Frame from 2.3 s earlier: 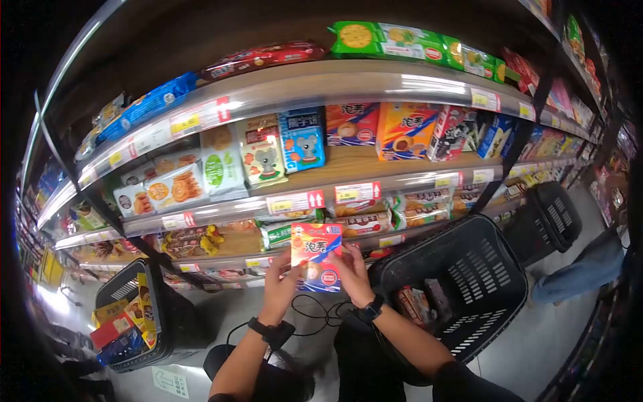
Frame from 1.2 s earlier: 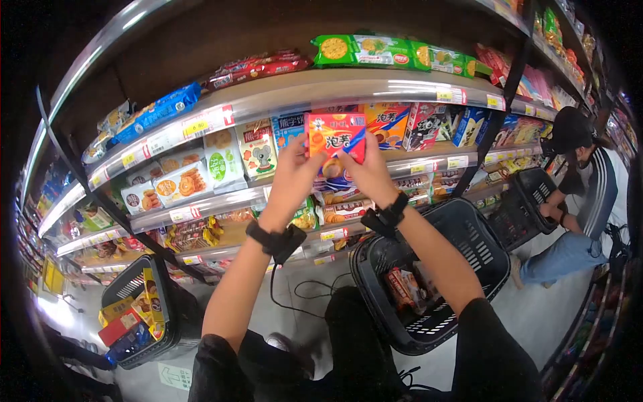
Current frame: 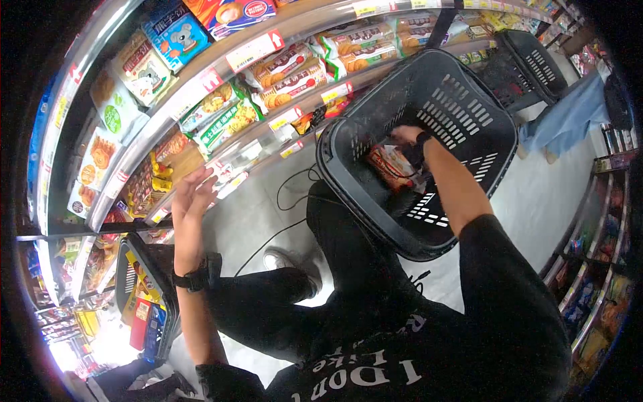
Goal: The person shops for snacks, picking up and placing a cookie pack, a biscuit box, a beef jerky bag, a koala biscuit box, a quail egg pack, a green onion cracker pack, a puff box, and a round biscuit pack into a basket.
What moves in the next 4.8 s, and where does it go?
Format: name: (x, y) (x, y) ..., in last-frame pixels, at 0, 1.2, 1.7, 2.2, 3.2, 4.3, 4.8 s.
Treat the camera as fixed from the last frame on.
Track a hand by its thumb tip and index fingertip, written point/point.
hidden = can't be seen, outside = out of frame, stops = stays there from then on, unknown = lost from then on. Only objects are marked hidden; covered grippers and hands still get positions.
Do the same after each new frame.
orange-red cracker pack: (392, 167) (332, 149) (204, 171) (184, 162) (173, 167) (179, 166) (179, 166)
left hand: (203, 188)/(205, 171) (230, 177)/(238, 158) (202, 180)/(188, 159) (162, 184)/(166, 170) (178, 176)/(159, 180) (428, 137)/(419, 135) (411, 146)/(403, 144)
right hand: (389, 133)/(389, 135) (349, 175)/(338, 121) (222, 186)/(201, 121) (215, 138)/(215, 118) (183, 160)/(185, 151) (422, 168)/(428, 169) (416, 162)/(415, 153)

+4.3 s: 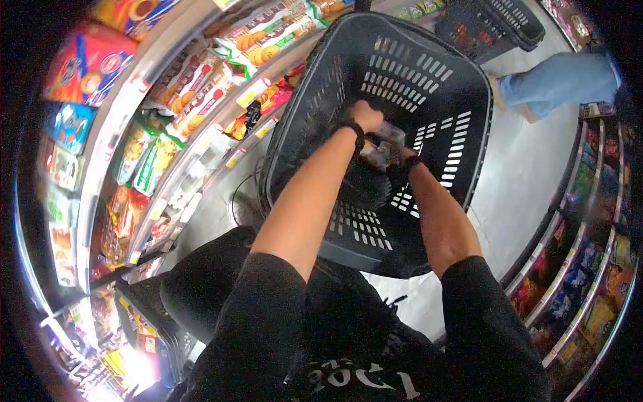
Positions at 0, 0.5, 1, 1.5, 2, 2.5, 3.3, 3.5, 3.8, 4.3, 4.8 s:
small white snack packet: hidden (375, 137) (347, 146) (282, 170) (262, 170) (223, 181) (183, 211) (179, 209) (183, 194) (186, 185) (194, 175)
left hand: (375, 115)/(367, 114) (361, 126)/(354, 124) (361, 100)/(356, 97) (269, 156)/(266, 148) (242, 156)/(248, 152) (194, 188)/(204, 175) (182, 227)/(178, 221) (170, 215)/(168, 210) (178, 212)/(173, 204) (164, 203)/(163, 198) (186, 191)/(186, 188)
right hand: (382, 146)/(391, 144) (371, 143)/(369, 132) (372, 108)/(371, 103) (292, 171)/(293, 164) (271, 168)/(269, 162) (247, 178)/(242, 167) (184, 203)/(187, 202) (177, 199)/(178, 194) (179, 187)/(183, 185) (187, 170)/(188, 168) (198, 167)/(207, 155)

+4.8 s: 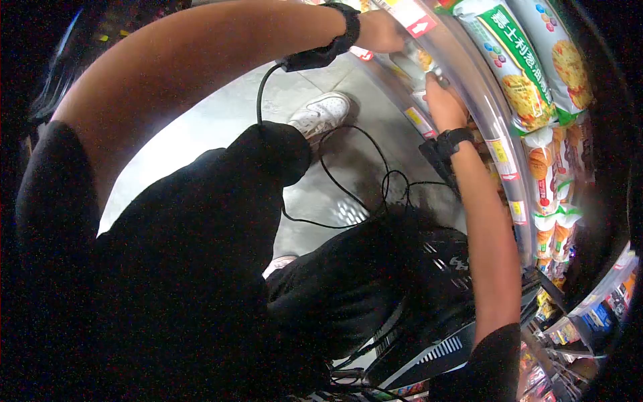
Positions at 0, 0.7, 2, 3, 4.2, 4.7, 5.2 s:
white and red round biscuit pack: hidden hidden (411, 272) (442, 302) (561, 371) (537, 327) (579, 230)
left hand: (394, 47)/(393, 42) (474, 197)/(463, 178) (454, 292)/(448, 278) (459, 283)/(451, 262) unknown
right hand: (428, 75)/(437, 84) (522, 332)/(526, 314) (412, 278)/(409, 274) (446, 326)/(439, 325) (539, 385)/(564, 384) (533, 350)/(530, 330) (578, 261)/(574, 243)

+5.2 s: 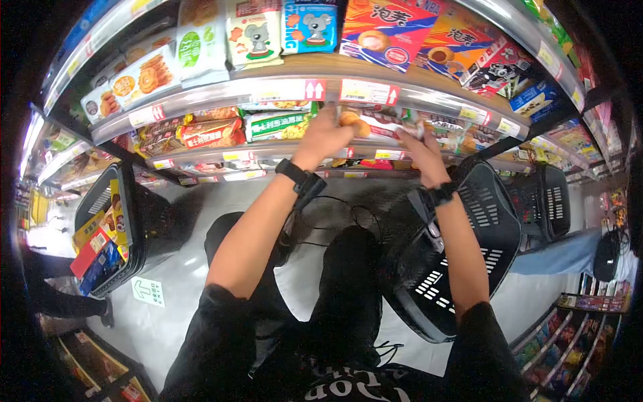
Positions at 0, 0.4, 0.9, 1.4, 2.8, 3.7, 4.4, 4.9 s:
white and red round biscuit pack: (378, 125) (367, 118) (372, 113) (372, 113) (372, 113) (372, 113) hidden hidden
white and red round biscuit pack: (434, 237) (434, 237) (434, 237) (430, 226) (468, 239) (456, 211) (381, 118) (374, 125)
left hand: (359, 125)/(347, 113) (363, 120)/(355, 108) (373, 141)/(357, 111) (431, 258)/(442, 233) (438, 251)/(441, 223) (435, 183)/(438, 178) (357, 106)/(348, 105) (352, 111)/(351, 108)
right hand: (400, 131)/(405, 125) (384, 116)/(391, 118) (497, 194)/(493, 190) (429, 237)/(441, 233) (472, 234)/(463, 235) (475, 231)/(507, 203) (408, 117)/(424, 119) (392, 106)/(395, 103)

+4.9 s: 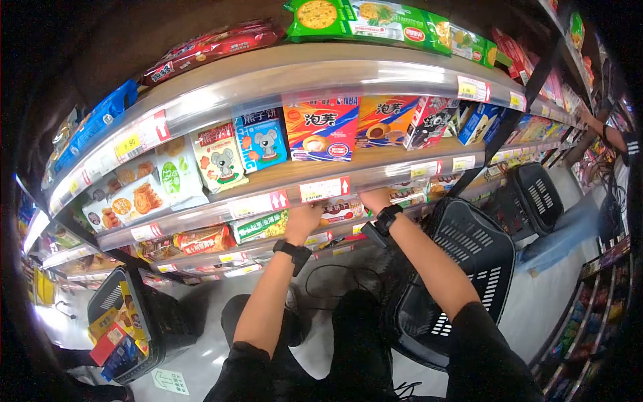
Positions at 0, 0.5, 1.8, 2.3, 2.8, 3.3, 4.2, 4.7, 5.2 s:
black shopping basket: (450, 281) (450, 281) (409, 318) (359, 325) (324, 321) (321, 321) (336, 301) stops
left hand: (319, 202)/(319, 198) (335, 211)/(328, 193) (298, 300)/(282, 287) (320, 351)/(311, 358) (306, 337)/(300, 343) (308, 328)/(298, 326) (224, 321)/(228, 322) unknown
right hand: (354, 184)/(356, 179) (441, 247)/(438, 239) (373, 274)/(378, 284) (356, 259)/(358, 267) (297, 267)/(306, 267) (307, 291)/(323, 291) (269, 290)/(285, 270) (471, 220)/(451, 210) (149, 283)/(168, 259)

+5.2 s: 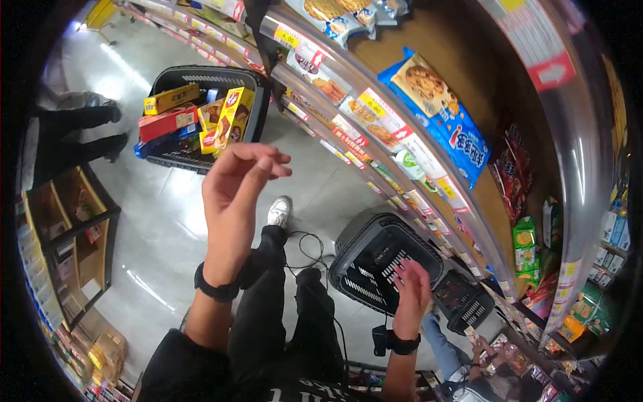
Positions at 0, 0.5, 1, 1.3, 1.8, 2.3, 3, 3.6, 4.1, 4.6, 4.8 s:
red cookie pack: (509, 181) (509, 181) (509, 181) (509, 181) (503, 178) (469, 276) (401, 298) (393, 243) (376, 219) (379, 231) (379, 231)
left hand: (265, 161)/(273, 154) (385, 108)/(379, 60) (419, 106)/(401, 61) (411, 130)/(400, 74) (410, 202)/(422, 157) (449, 273)/(447, 245) (396, 283)/(392, 279) (388, 248)/(381, 242) (370, 231)/(361, 227) (351, 242)/(345, 241) (340, 253)/(332, 246)
right hand: (406, 275)/(412, 261) (460, 200)/(481, 185) (455, 193)/(473, 174) (492, 193)/(512, 179) (498, 203)/(519, 188) (462, 298)/(491, 281) (413, 304)/(407, 300) (381, 247)/(376, 246) (351, 222)/(346, 224) (363, 270)/(372, 262) (361, 280)/(363, 274)

